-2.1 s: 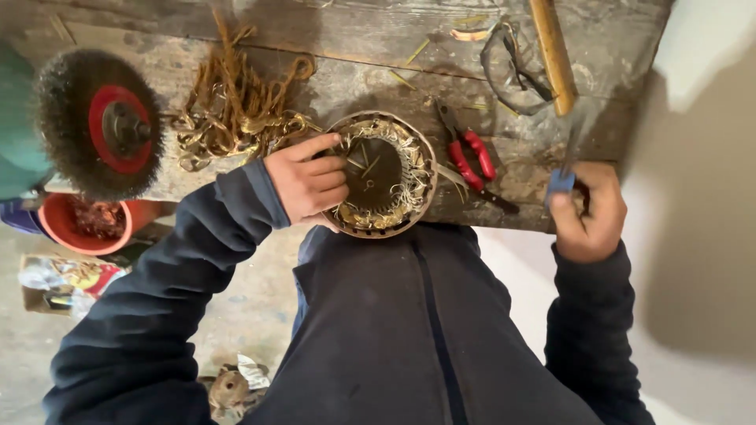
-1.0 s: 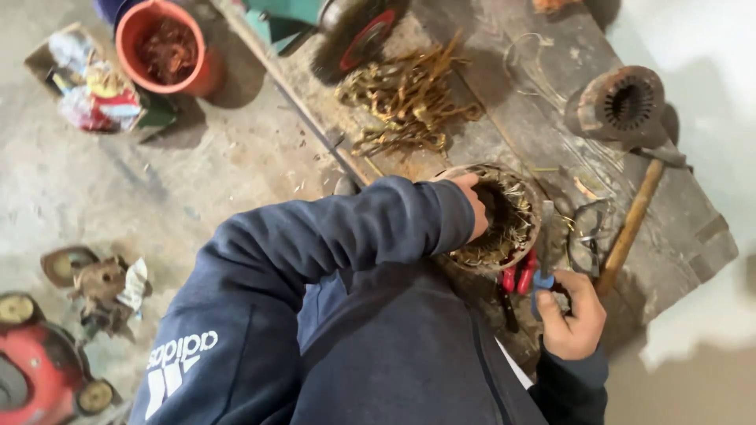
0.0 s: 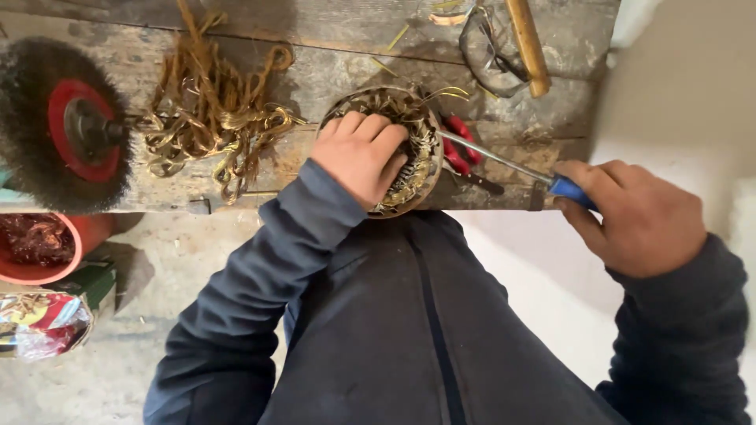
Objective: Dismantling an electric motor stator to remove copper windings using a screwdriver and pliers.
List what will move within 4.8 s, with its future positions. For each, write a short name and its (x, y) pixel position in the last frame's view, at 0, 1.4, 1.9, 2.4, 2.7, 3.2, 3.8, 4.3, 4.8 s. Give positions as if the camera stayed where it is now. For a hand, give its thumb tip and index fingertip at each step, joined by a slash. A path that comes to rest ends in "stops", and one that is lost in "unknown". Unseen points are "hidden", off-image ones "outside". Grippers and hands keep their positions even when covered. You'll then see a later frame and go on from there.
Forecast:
round motor stator with windings: (383, 151) (390, 146) (373, 150) (382, 152) (380, 151) (371, 151) (369, 151) (371, 152) (365, 143)
blue-handled screwdriver: (546, 179) (543, 189) (536, 177) (539, 171) (532, 157) (536, 138) (533, 133) (519, 119) (507, 115)
left hand: (402, 155)/(401, 134) (381, 188)/(386, 182) (397, 212)/(397, 196) (397, 159)/(388, 108) (389, 154)/(388, 129) (386, 159)/(384, 150) (385, 162)/(381, 156) (386, 162)/(382, 157) (417, 198)/(387, 184)
right hand: (558, 202)/(566, 168) (556, 212)/(567, 178) (556, 201)/(559, 167) (563, 192)/(569, 159) (578, 166)/(561, 145) (574, 132)/(558, 119) (566, 133)/(545, 117) (545, 103)/(530, 93) (539, 104)/(532, 94)

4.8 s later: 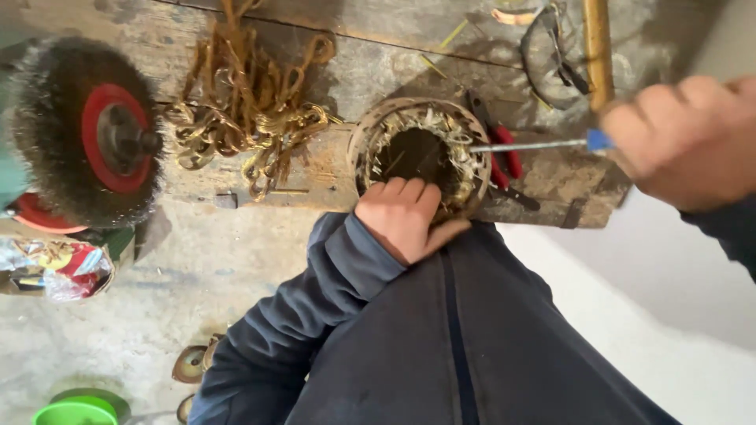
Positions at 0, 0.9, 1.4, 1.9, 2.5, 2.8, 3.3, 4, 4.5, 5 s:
round motor stator with windings: (419, 161) (428, 157) (427, 154) (424, 169) (429, 183) (440, 181) stops
blue-handled screwdriver: (581, 143) (565, 159) (527, 162) (567, 155) (554, 158) (547, 150) (550, 138) stops
bundle of copper wire: hidden hidden hidden hidden (472, 179) (490, 222) (534, 299) (486, 309) (405, 310) (362, 292)
left hand: (466, 222)/(435, 203) (460, 212)/(427, 210) (456, 208)/(426, 207) (462, 199)/(474, 120) (476, 189)/(467, 166) (510, 221)/(482, 216) (532, 332)/(524, 298) (487, 329)/(488, 291) (408, 311)/(409, 301) (366, 304)/(367, 293)
right hand: (621, 135)/(616, 122) (591, 174)/(617, 156) (538, 158)/(547, 144) (557, 165)/(582, 157) (549, 162)/(567, 164) (548, 159)/(565, 160) (514, 304)/(547, 264) (474, 303)/(491, 290) (428, 315)/(393, 312) (365, 304)/(376, 285)

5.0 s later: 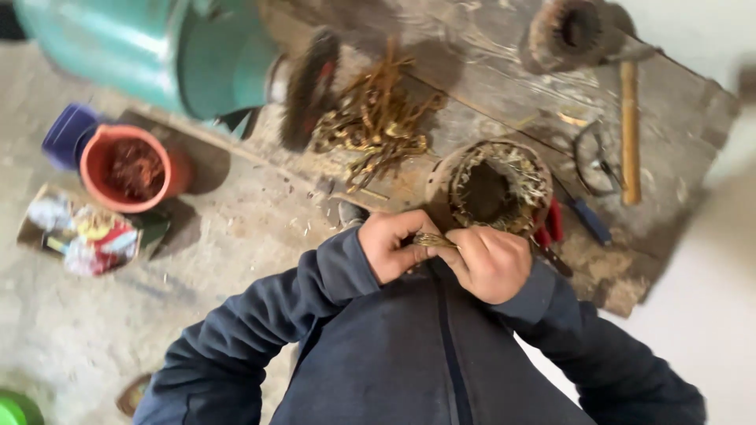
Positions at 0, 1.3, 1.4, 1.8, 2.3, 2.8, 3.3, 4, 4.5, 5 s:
round motor stator with windings: (490, 192) (490, 192) (490, 192) (490, 192) (490, 192) (490, 192) (490, 192) (485, 173) (489, 176) (485, 182)
blue-handled screwdriver: (573, 201) (573, 201) (573, 201) (573, 201) (573, 201) (573, 201) (579, 210) (605, 217) (607, 186) (613, 163)
bundle of copper wire: (432, 241) (465, 253) (464, 258) (486, 252) (504, 273) (441, 125) (435, 113) (426, 95) stops
left hand: (433, 251)/(436, 244) (443, 255)/(471, 252) (444, 259)/(469, 256) (463, 258)/(467, 248) (493, 269)/(511, 255) (427, 128)/(438, 115) (462, 158)/(475, 130) (492, 212)/(506, 207) (497, 194)/(505, 187) (498, 192)/(503, 177)
right hand: (432, 252)/(447, 238) (441, 273)/(448, 270) (452, 266)/(445, 280) (479, 274)/(504, 260) (494, 283)/(482, 282) (601, 219)/(597, 208) (573, 219)/(587, 210) (611, 240)/(631, 217) (642, 197)/(645, 188) (630, 176)/(671, 164)

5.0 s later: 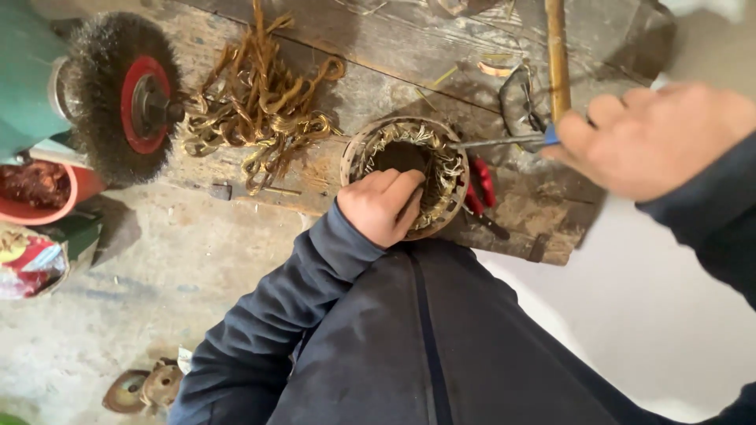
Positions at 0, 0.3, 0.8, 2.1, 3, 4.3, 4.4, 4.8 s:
round motor stator with windings: (404, 177) (409, 182) (408, 181) (399, 184) (397, 176) (405, 203) stops
blue-handled screwdriver: (540, 138) (546, 135) (537, 139) (541, 180) (527, 182) (519, 206) (517, 208) (502, 177)
bundle of copper wire: hidden hidden hidden hidden hidden (442, 181) (438, 184) (424, 186)
left hand: (416, 191)/(419, 175) (422, 197)/(410, 197) (448, 240)/(406, 220) (395, 249)/(378, 226) (390, 240)/(378, 219) (460, 184)/(433, 187) (451, 185)/(433, 190) (435, 187)/(425, 194)
right hand: (559, 153)/(603, 133) (563, 147)/(600, 116) (559, 142)/(597, 126) (559, 191)/(610, 181) (540, 193)/(569, 192) (519, 205)/(524, 205) (518, 203)/(525, 205) (481, 199)/(475, 178)

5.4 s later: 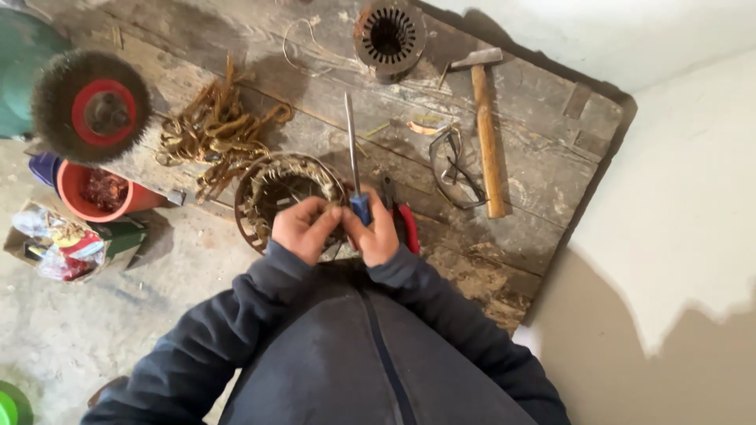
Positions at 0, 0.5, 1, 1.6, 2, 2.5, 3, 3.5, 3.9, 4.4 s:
blue-handled screwdriver: (357, 189) (368, 191) (389, 162) (389, 162) (389, 162) (389, 162) (389, 162) (389, 162) (389, 162) (398, 160)
bundle of copper wire: (335, 208) (254, 203) (289, 200) (286, 203) (248, 221) (220, 187) (199, 185) (204, 126) (214, 108) (226, 87)
left hand: (336, 213)/(336, 215) (223, 230)/(232, 224) (225, 198)/(231, 214) (221, 181)/(241, 201) (185, 222)/(202, 211) (139, 157)/(167, 176) (100, 169)/(133, 172) (183, 135)/(176, 121) (206, 127)/(196, 117) (191, 100)/(187, 87)
right hand: (344, 210)/(344, 187) (357, 219)/(369, 190) (354, 217)/(377, 186) (249, 209)/(271, 186) (244, 202)/(230, 234) (161, 173)/(188, 167) (138, 163)/(151, 185) (326, 167)/(333, 158) (392, 193)/(398, 183) (406, 184)/(419, 170)

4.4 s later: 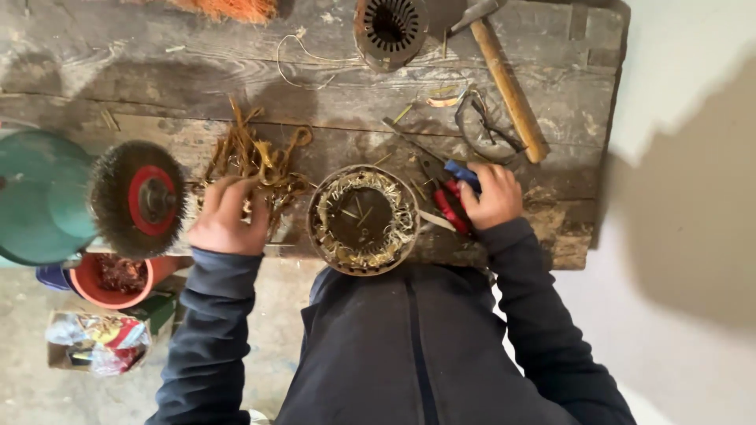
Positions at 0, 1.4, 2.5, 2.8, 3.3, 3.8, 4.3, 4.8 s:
round motor stator with windings: (364, 220) (343, 198) (345, 209) stops
blue-handled screwdriver: (448, 165) (429, 206) (445, 208) (445, 189) (447, 186) (450, 179) (463, 175) (459, 181)
left hand: (258, 192)/(253, 182) (350, 228)/(354, 212) (355, 232)/(338, 235) stops
right hand: (462, 184)/(469, 166) (476, 242)/(464, 212) (492, 238)/(496, 199) (501, 206)/(493, 173) (476, 206)/(511, 184) (488, 187)/(500, 161) (496, 187)/(507, 156) (481, 198)/(509, 179)

